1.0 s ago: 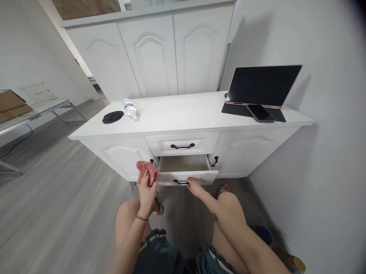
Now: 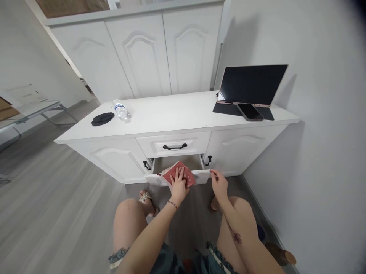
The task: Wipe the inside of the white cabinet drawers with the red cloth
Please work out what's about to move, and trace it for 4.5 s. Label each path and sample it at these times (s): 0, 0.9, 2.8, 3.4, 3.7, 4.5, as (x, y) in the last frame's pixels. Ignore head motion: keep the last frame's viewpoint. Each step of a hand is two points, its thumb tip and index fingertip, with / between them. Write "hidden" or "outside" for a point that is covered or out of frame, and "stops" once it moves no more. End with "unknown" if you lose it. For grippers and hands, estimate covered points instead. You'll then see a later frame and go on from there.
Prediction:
red patterned cloth: (179, 174) (200, 177) hidden (178, 174) (195, 174) (194, 170)
left hand: (187, 188)/(188, 184) (205, 187)/(210, 184) unknown
right hand: (213, 173)/(209, 171) (216, 168)/(214, 165) (200, 172)/(198, 170) (202, 169)/(199, 168) (204, 167)/(201, 164) unknown

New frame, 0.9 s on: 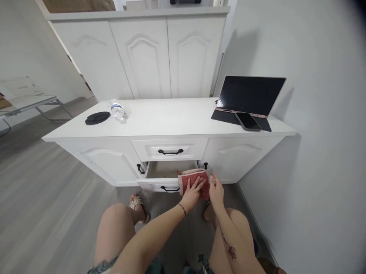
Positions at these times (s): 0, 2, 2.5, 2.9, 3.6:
red patterned cloth: (194, 184) hidden (172, 180) (189, 182) (189, 177)
right hand: (212, 177)/(210, 173) (195, 180)/(194, 177) (197, 177)/(195, 175) (200, 174)/(197, 171) unknown

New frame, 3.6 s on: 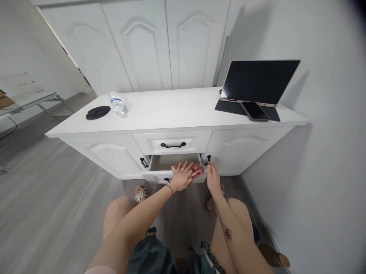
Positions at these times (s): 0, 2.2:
red patterned cloth: (192, 170) (157, 192)
left hand: (192, 178)/(197, 170) (154, 181)/(154, 182)

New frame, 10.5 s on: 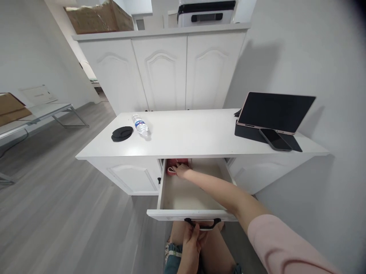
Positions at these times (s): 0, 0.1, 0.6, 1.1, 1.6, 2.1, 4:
red patterned cloth: (177, 165) (178, 165) (191, 164) (203, 165) (208, 184) (189, 199) (198, 191)
right hand: (179, 174)/(172, 167) (180, 172)/(173, 165) (196, 169)/(188, 164) (209, 173)/(199, 167) (215, 194)/(205, 189) (199, 213)/(198, 211) (201, 203)/(190, 196)

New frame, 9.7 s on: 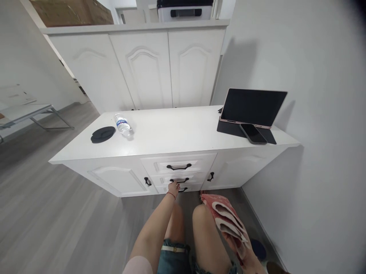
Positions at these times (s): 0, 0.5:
red patterned cloth: (225, 220) (231, 236)
right hand: (227, 223)/(226, 204) (233, 238)/(231, 215)

